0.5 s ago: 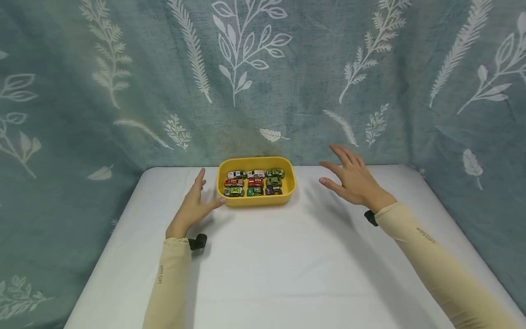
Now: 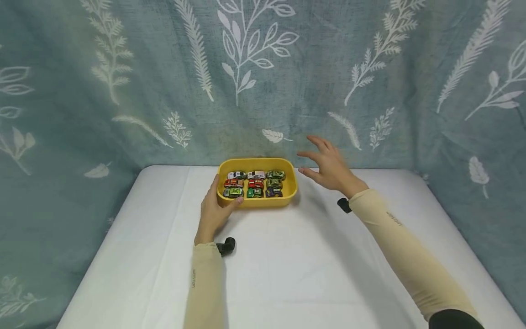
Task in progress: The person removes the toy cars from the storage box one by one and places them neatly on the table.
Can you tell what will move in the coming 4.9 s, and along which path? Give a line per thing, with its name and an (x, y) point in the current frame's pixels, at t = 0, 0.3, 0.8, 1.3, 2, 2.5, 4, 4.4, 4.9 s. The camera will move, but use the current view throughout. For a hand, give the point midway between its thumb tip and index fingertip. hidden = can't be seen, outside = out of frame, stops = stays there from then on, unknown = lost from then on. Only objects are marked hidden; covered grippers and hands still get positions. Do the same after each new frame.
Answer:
white and black toy car: (237, 175) (237, 175) (237, 175) (236, 175) (235, 175) (235, 175) (251, 159) (271, 157) (298, 158)
right hand: (303, 162) (279, 160) (249, 171) (247, 172) (246, 175) (246, 176) (266, 163) (283, 159) (309, 161)

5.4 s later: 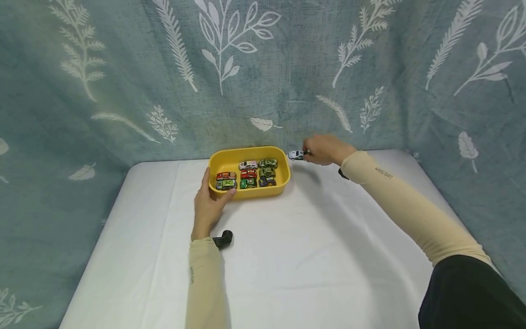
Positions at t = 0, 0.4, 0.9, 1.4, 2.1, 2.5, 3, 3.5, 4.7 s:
right hand: (309, 157) (310, 160) (309, 162) (308, 162) (307, 163) (301, 156) (260, 144) (242, 164) (236, 173)

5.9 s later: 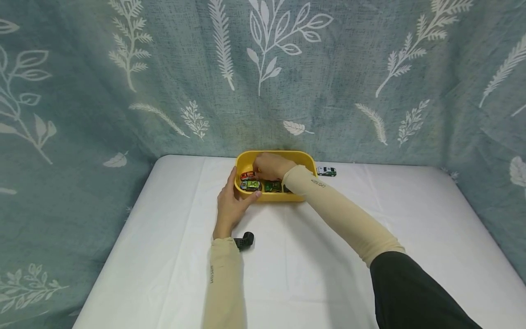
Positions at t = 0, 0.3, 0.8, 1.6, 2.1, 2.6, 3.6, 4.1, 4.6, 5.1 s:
orange-red toy car: (249, 175) (251, 173) (263, 164) (307, 158) (332, 166) (331, 178) (329, 182) stops
right hand: (261, 175) (264, 173) (276, 166) (318, 159) (342, 167) (340, 178) (340, 183) stops

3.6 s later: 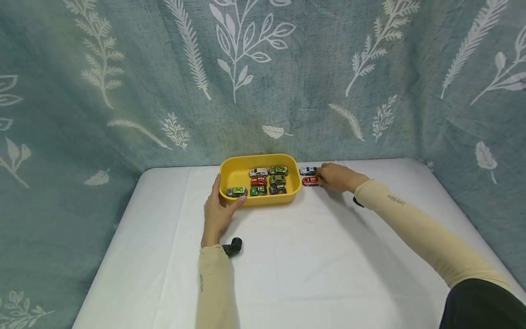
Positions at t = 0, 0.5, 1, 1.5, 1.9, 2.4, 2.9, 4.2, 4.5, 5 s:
lime green and blue toy car: (237, 192) (237, 192) (237, 192) (237, 192) (237, 192) (237, 192) (237, 192) (235, 192) (239, 184) (263, 173)
right hand: (323, 181) (323, 183) (322, 184) (320, 183) (309, 175) (294, 164) (250, 180) (247, 192) (251, 186) (273, 176)

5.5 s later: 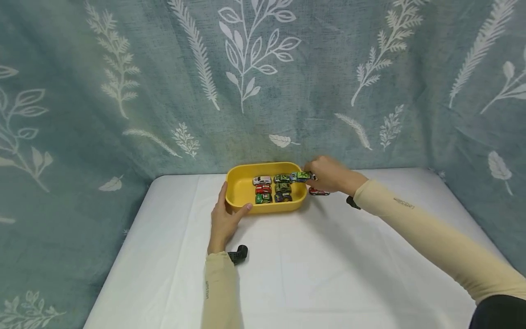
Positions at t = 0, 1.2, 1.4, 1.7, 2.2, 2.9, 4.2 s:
lime green and blue toy car: (302, 176) (325, 203) stops
right hand: (309, 179) (332, 202) (332, 201) (331, 201) (330, 201) (324, 190) (278, 175)

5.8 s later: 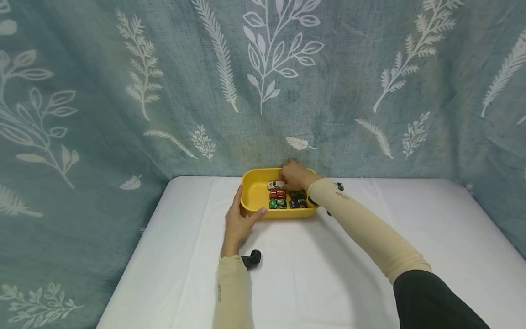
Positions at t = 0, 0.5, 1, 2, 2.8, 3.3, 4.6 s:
white toy car with red markings: (277, 186) (276, 176) (302, 171) (364, 180) (361, 186) stops
right hand: (287, 185) (286, 175) (310, 170) (371, 179) (369, 185) (367, 186) (289, 182)

